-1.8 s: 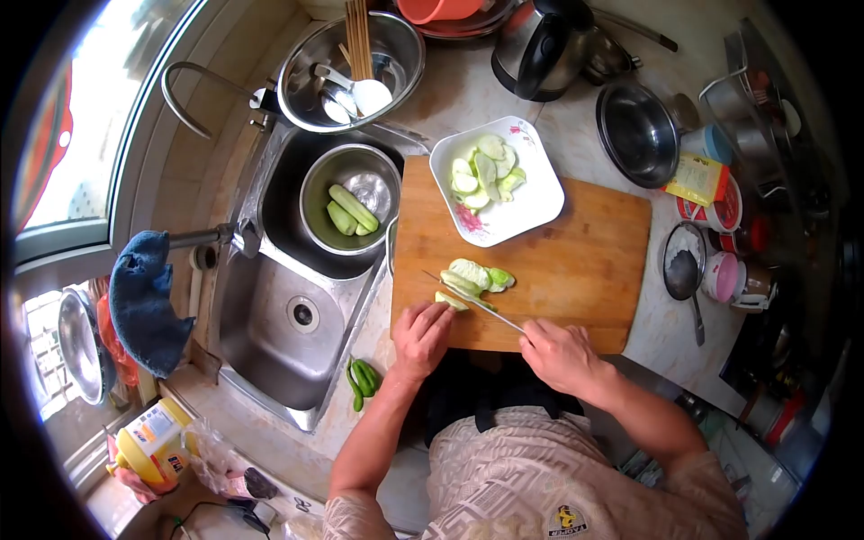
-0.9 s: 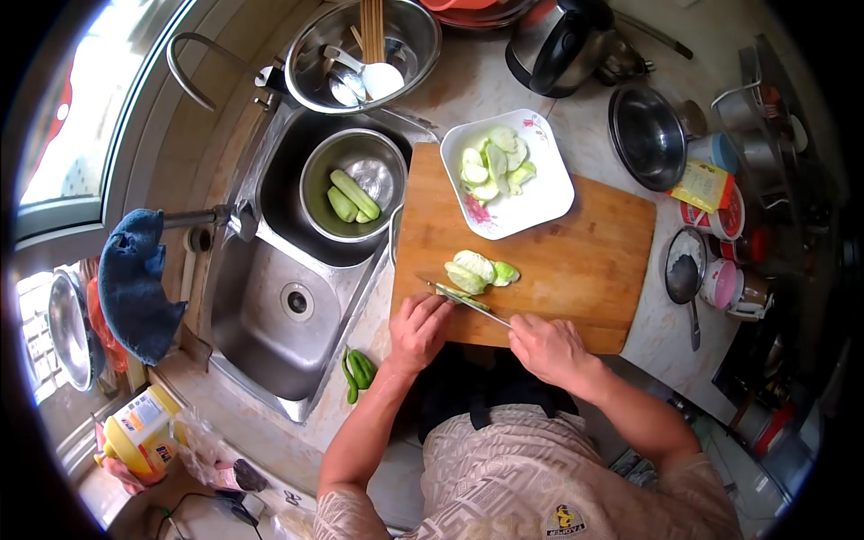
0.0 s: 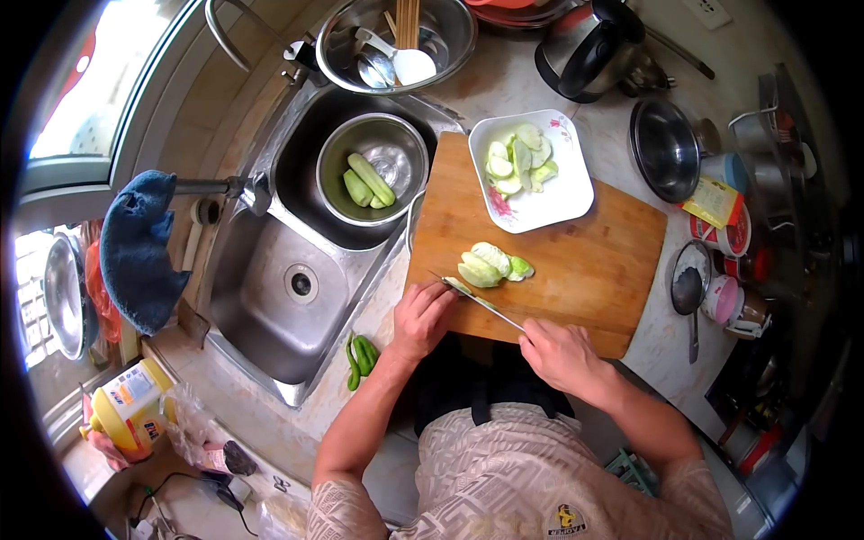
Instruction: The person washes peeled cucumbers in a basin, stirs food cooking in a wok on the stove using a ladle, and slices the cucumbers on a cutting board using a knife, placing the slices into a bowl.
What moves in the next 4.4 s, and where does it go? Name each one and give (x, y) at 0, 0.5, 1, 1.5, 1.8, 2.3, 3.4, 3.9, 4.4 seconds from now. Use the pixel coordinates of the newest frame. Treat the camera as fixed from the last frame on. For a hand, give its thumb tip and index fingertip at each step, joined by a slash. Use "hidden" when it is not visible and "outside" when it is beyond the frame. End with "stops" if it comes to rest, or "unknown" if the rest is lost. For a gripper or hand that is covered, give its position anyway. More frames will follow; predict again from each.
steel cleaver: (485, 305) (501, 291) (541, 269) (574, 244) (577, 277) (557, 301) (589, 301) (567, 313) (567, 304)
pile of cucumber slices: (491, 266) (491, 266) (491, 266) (491, 266) (491, 266) (509, 273) (510, 167) stops
left hand: (447, 305)/(452, 291) (455, 300)/(448, 273) (464, 286)/(456, 272) (554, 218)/(545, 199) (483, 173)/(475, 160) (523, 288)/(511, 253) (413, 161)/(415, 164) (381, 198)/(380, 199) (384, 207)/(380, 203)
right hand: (522, 341)/(533, 338) (541, 334)/(548, 321) (582, 328)/(594, 300) (590, 291)/(598, 267) (616, 334)/(623, 315) (582, 334)/(578, 349) (601, 357)/(599, 374) (581, 373)/(582, 385) (583, 363)/(585, 376)

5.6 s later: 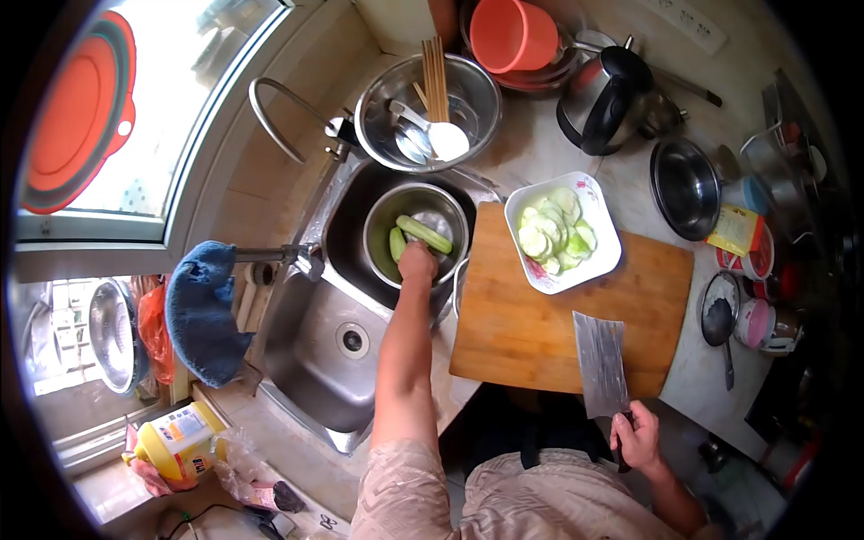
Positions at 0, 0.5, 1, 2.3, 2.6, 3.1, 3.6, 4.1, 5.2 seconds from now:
steel cleaver: (602, 366) (578, 363) (548, 357) (558, 365) (557, 369) (567, 359) (625, 298) (633, 277) (610, 342)
small peeled cucumber piece: hidden (526, 343) (525, 333) (523, 341) (522, 344) (536, 339) (595, 286) hidden hidden
short peeled cucumber: (397, 244) (397, 244) (397, 244) (397, 244) (397, 244) (397, 244) (397, 244) (397, 244) (407, 229)
left hand: (433, 255)/(425, 248) (518, 346)/(513, 328) (514, 351)/(518, 340) (513, 350)/(514, 345) (513, 350)/(514, 344) (518, 343)/(516, 326) (586, 283)/(584, 262) (570, 246)/(570, 237) (410, 234)/(398, 231)
right hand: (616, 416)/(615, 422) (598, 412)/(605, 406) (588, 400)/(590, 381) (592, 399)/(595, 382) (592, 403)/(595, 386) (609, 394)/(609, 374) (656, 342)/(662, 314) (661, 333)/(659, 333) (631, 400)/(635, 402)

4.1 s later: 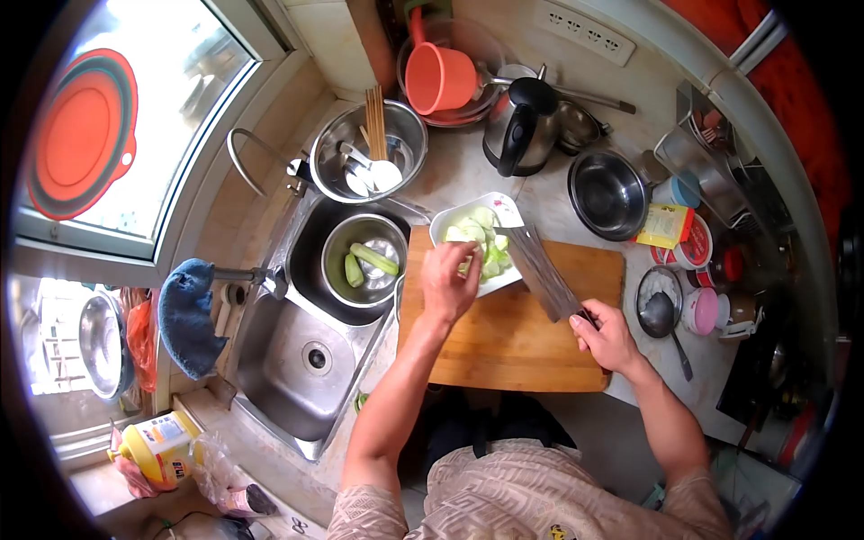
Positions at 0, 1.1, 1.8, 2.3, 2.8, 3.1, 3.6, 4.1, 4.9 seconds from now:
steel cleaver: (540, 274) (526, 334) (509, 353) (500, 345) (498, 345) (501, 355) (501, 362) (501, 363) (491, 351)
short peeled cucumber: (352, 270) (357, 253) (466, 350) (463, 342) (465, 340) (466, 342) (466, 343) stops
left hand: (477, 253)/(475, 244) (361, 258)/(352, 256) (458, 359)/(451, 340) (468, 365)/(477, 347) (469, 370)/(478, 350) (468, 369)/(475, 351) (465, 370)/(472, 352) (464, 368)/(470, 352) (460, 363)/(465, 353)
right hand: (573, 321)/(574, 322) (551, 384)/(557, 387) (541, 382)/(546, 374) (545, 370)/(544, 359) (537, 362)/(539, 358) (544, 373)/(547, 370) (543, 375)/(547, 373) (540, 376)/(543, 373) (525, 368)/(530, 363)

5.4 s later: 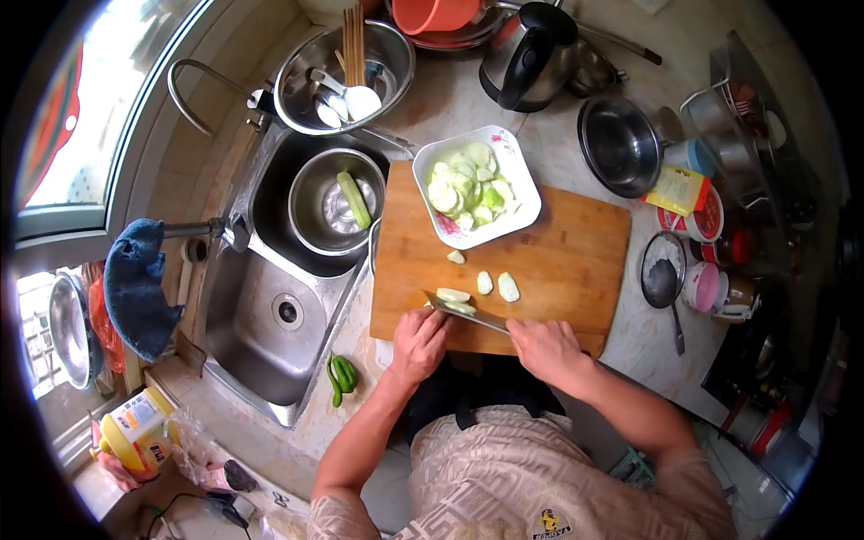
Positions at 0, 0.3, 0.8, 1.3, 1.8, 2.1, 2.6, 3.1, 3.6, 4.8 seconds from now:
left hand: (444, 329)/(451, 318) (441, 333)/(447, 319) (434, 318)/(440, 300) (436, 327)/(440, 306) (435, 326)/(438, 314) (434, 327)/(437, 313) (436, 326)/(438, 314) (435, 326)/(437, 316) stops
right hand: (515, 339)/(520, 335) (524, 349)/(530, 347) (518, 329)/(526, 331) (516, 339)/(522, 335) (512, 333)/(516, 330) (518, 346)/(524, 344) (515, 348)/(523, 347) (513, 349)/(520, 349) (514, 354)/(520, 352) (502, 352)/(512, 349)

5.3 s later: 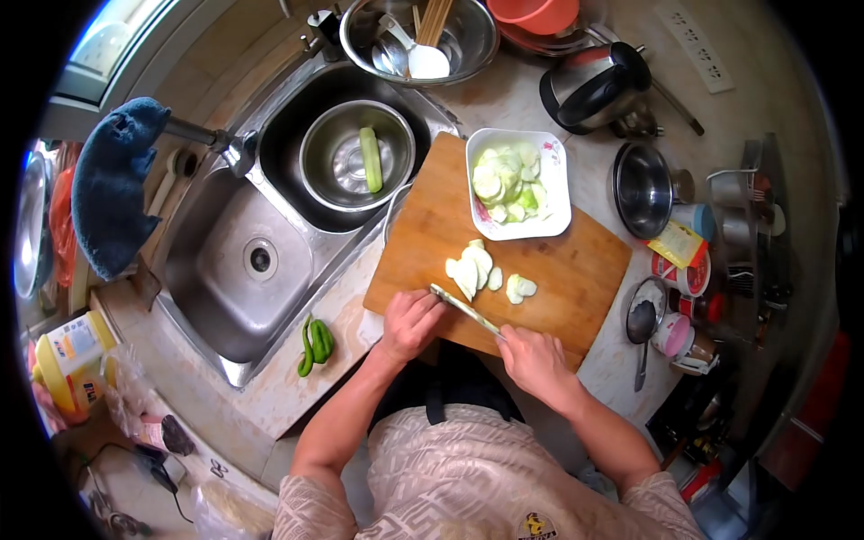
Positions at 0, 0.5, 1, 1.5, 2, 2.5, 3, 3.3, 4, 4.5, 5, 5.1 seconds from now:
steel cleaver: (468, 312) (474, 322) (475, 313) (545, 266) (610, 239) (608, 243) (570, 314) (541, 306) (485, 287) (550, 284) (593, 272) (587, 279)
pile of cucumber slices: (477, 273) (477, 273) (477, 273) (477, 273) (477, 273) (477, 273) (477, 273) (483, 271) (475, 290) (542, 224) (528, 185) (532, 187)
left hand: (438, 315)/(445, 302) (437, 317)/(444, 304) (438, 317)/(445, 302) (450, 305)/(442, 292) (599, 247)/(599, 195) (546, 187)/(544, 143) (433, 262)/(429, 242) (479, 283)/(477, 255) (503, 300)/(481, 255) (570, 232)/(570, 202) (524, 188)/(529, 174) (512, 184)/(520, 169)
right hand: (501, 341)/(510, 342) (512, 355)/(521, 356) (507, 341)/(513, 339) (568, 316)/(590, 283) (604, 279)/(612, 258) (626, 293)/(640, 269) (585, 349)/(574, 360) (557, 340)/(545, 354) (501, 329)/(497, 344) (560, 296)/(547, 317) (594, 325)/(584, 342) (590, 335)/(582, 352)

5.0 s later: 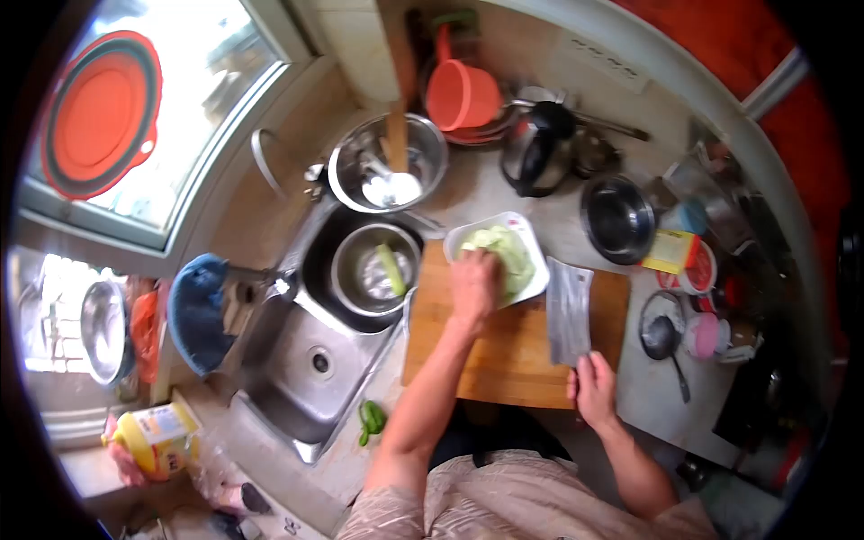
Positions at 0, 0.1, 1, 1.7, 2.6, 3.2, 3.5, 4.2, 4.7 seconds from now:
steel cleaver: (568, 313) (566, 320) (512, 361) (485, 370) (525, 367) (522, 369) (529, 384) (520, 377) (521, 383)
long peeled cucumber: (391, 270) (391, 270) (344, 304) (338, 360) (482, 361) stops
left hand: (494, 265)/(494, 253) (482, 265)/(484, 253) (337, 298)/(351, 289) (307, 346)/(339, 335) (487, 385)/(503, 364) (496, 389)/(507, 370) (494, 388)/(505, 371) stops
right hand: (581, 358)/(577, 374) (581, 366)/(579, 383) (539, 402)/(542, 414) (524, 414)/(525, 419) (553, 401)/(556, 390) (557, 402)/(562, 397) (563, 414)/(569, 409) (553, 407)/(560, 405) (552, 408)/(558, 406)

